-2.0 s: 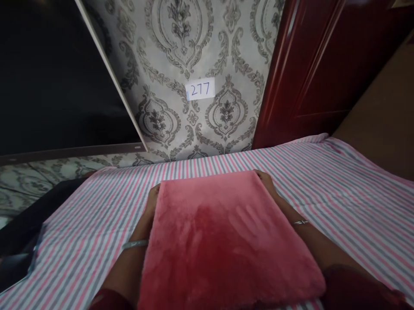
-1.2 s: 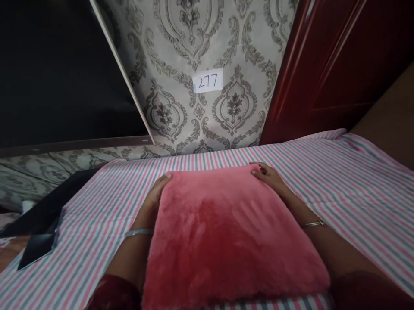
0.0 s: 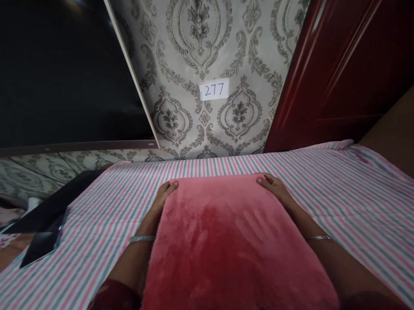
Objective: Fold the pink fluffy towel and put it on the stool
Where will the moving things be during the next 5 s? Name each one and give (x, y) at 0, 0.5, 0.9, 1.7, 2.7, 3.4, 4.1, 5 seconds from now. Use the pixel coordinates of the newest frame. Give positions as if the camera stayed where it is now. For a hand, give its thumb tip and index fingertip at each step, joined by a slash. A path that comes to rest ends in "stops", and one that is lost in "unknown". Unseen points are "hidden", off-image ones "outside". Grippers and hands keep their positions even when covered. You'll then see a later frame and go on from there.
pink fluffy towel: (230, 239) (225, 235) (225, 235) (225, 237) (221, 219) (216, 222) stops
left hand: (181, 181)/(181, 186) (179, 180)/(178, 184) (180, 181)/(178, 182) (179, 181)/(177, 177) (141, 273)/(154, 263) (203, 206)/(192, 186) (202, 205)/(192, 186) (208, 184)/(201, 175)
right hand: (257, 178)/(256, 179) (257, 178)/(255, 176) (256, 177)/(252, 176) (255, 181)/(252, 181) (314, 287)/(291, 268) (231, 200)/(233, 185) (230, 200)/(232, 185) (222, 185)/(224, 176)

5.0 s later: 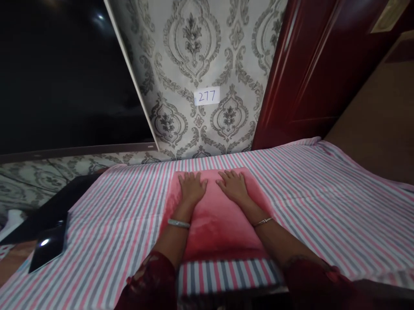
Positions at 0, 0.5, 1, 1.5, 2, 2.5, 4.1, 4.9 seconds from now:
left hand: (205, 180)/(198, 173) (205, 180)/(199, 172) (204, 178)/(199, 171) (204, 180)/(199, 173) (204, 185)/(198, 172) (209, 220)/(203, 200) (168, 239)/(166, 233) (174, 254)/(168, 233)
right hand: (217, 181)/(219, 173) (218, 180)/(219, 172) (217, 178)/(219, 170) (218, 180)/(219, 172) (220, 186)/(220, 175) (216, 216)/(217, 197) (286, 233)/(277, 223) (286, 248)/(274, 226)

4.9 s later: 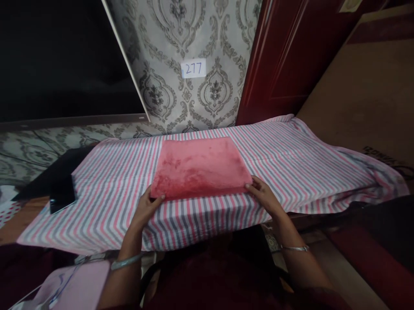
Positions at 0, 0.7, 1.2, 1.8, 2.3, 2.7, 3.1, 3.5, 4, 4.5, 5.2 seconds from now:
left hand: (167, 194)/(162, 185) (162, 195)/(161, 187) (160, 187)/(164, 188) (160, 193)/(161, 188) (150, 203)/(153, 201) (156, 200)/(158, 200) (158, 204)/(158, 203) (164, 207)/(162, 204) (157, 202)/(162, 196) (156, 195)/(160, 190) unknown
right hand: (245, 183)/(241, 175) (247, 184)/(246, 184) (246, 183)/(245, 187) (250, 180)/(250, 183) (254, 186)/(254, 184) (251, 185)/(252, 184) (253, 183)/(253, 182) (252, 183)/(249, 183) (258, 182)/(257, 183) (262, 172)/(261, 176) (252, 182)/(254, 188)

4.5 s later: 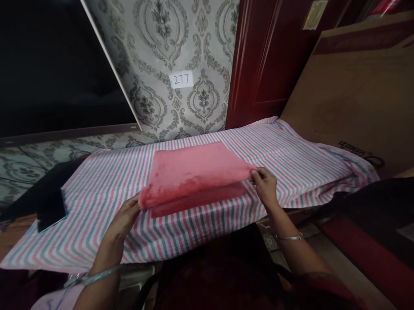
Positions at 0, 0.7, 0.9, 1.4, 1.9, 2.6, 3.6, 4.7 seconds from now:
right hand: (251, 172)/(250, 176) (243, 183)/(245, 188) (243, 182)/(245, 181) (216, 155)/(216, 141) (208, 170)/(205, 154) (227, 173)/(226, 158) (240, 187)/(241, 190) (242, 179)/(247, 189)

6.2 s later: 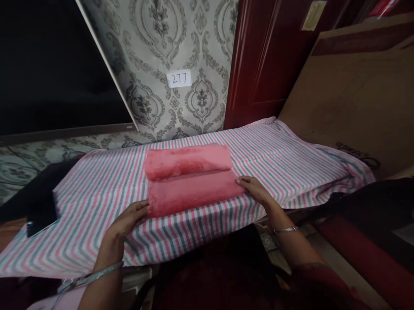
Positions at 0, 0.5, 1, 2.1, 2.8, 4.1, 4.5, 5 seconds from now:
left hand: (156, 210)/(157, 206) (152, 212)/(151, 206) (158, 201)/(155, 205) (154, 206)/(148, 215) (152, 202)/(147, 212) (155, 158)/(149, 153) (154, 160)/(149, 149) (150, 195)/(150, 184)
right hand: (235, 180)/(239, 186) (238, 179)/(243, 187) (231, 172)/(235, 178) (237, 189)/(241, 192) (237, 189)/(245, 195) (223, 196)/(219, 183) (223, 196)/(219, 183) (228, 189)/(223, 181)

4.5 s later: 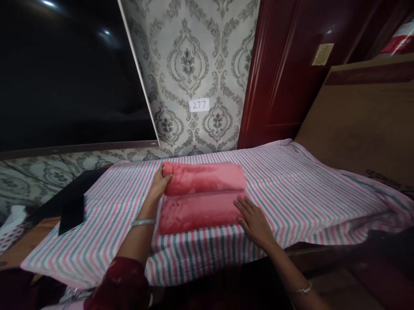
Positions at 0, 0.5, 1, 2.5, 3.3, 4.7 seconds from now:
left hand: (173, 174)/(170, 164) (168, 207)/(168, 196) (170, 215)/(166, 196) (187, 213)/(189, 198) (167, 225)/(176, 208) (163, 202)/(163, 206)
right hand: (237, 217)/(234, 203) (243, 210)/(238, 202) (269, 201)/(263, 196) (233, 221)/(231, 198) (252, 217)/(241, 198) (256, 201)/(255, 203)

